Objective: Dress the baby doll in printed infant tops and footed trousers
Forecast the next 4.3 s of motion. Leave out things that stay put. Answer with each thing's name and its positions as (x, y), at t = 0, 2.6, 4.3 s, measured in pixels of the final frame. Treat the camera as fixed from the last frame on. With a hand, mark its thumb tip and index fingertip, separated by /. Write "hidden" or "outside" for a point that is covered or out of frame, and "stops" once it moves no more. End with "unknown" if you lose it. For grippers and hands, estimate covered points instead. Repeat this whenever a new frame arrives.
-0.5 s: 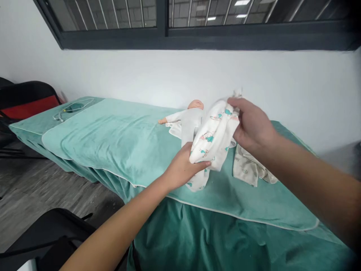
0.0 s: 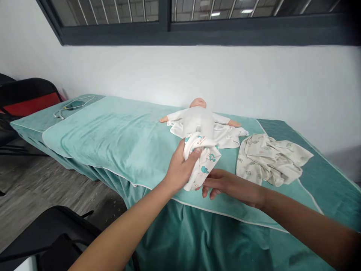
baby doll in white bodysuit: (197, 122) (156, 109) (157, 111)
white trousers with teal print: (200, 160) (175, 143) (192, 144)
white infant top: (227, 135) (227, 135) (205, 127)
left hand: (200, 147)/(198, 139) (148, 109)/(146, 113) (193, 142)/(187, 127)

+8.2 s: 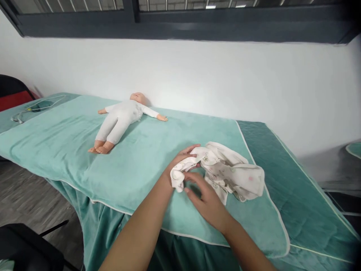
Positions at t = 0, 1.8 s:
cream printed long-sleeved infant top: (206, 164) (159, 151)
cream printed footed trousers: (244, 181) (194, 166)
left hand: (198, 155)/(198, 145) (187, 141)/(192, 141)
right hand: (187, 188)/(183, 176) (186, 155)/(192, 140)

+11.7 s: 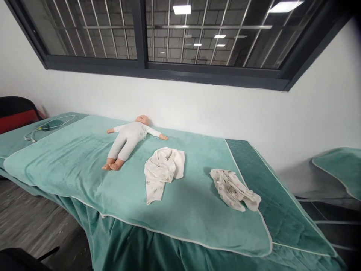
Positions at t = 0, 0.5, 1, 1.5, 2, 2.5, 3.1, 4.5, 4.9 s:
cream printed long-sleeved infant top: (164, 169) (164, 169) (164, 169) (168, 162) (177, 142) (180, 147) (177, 155) (174, 172) (173, 173)

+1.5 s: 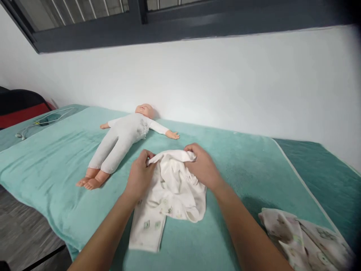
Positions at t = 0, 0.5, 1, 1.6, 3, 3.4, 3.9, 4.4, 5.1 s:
cream printed long-sleeved infant top: (171, 188) (190, 150) (195, 161) (189, 183) (180, 223) (182, 205) (186, 184) stops
left hand: (153, 161)/(153, 162) (176, 146)/(179, 142) (171, 154)/(173, 149) (168, 183)/(175, 176) (136, 161)/(143, 156) (168, 171)/(167, 162) (176, 155)/(172, 148) (176, 155)/(172, 148) (175, 159)/(170, 150)
right hand: (191, 161)/(184, 153) (198, 152)/(195, 141) (230, 184)/(234, 174) (232, 227)/(241, 202) (237, 179)/(239, 172) (199, 181)/(209, 170) (204, 163)/(208, 155) (203, 162)/(207, 154) (206, 163)/(206, 158)

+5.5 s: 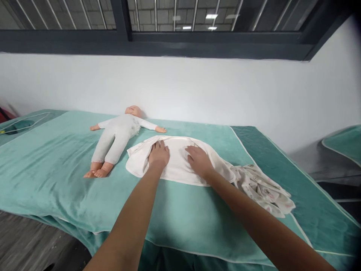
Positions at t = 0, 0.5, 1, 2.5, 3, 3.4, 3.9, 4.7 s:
cream printed long-sleeved infant top: (178, 160) (183, 161) (186, 161) (189, 156) (187, 158) (185, 158) (186, 159) (187, 161)
left hand: (167, 146)/(162, 140) (166, 146)/(162, 140) (166, 145)/(162, 140) (167, 147)/(170, 145) (143, 161)/(136, 154) (147, 163)/(147, 170) (149, 164)/(152, 161) (152, 165)/(153, 165)
right hand: (190, 154)/(186, 148) (221, 160)/(224, 164) (236, 142)/(236, 146) (166, 145)/(164, 137) (164, 149)/(165, 144) (160, 150)/(160, 143) (167, 142)/(164, 140) (156, 143)/(157, 137)

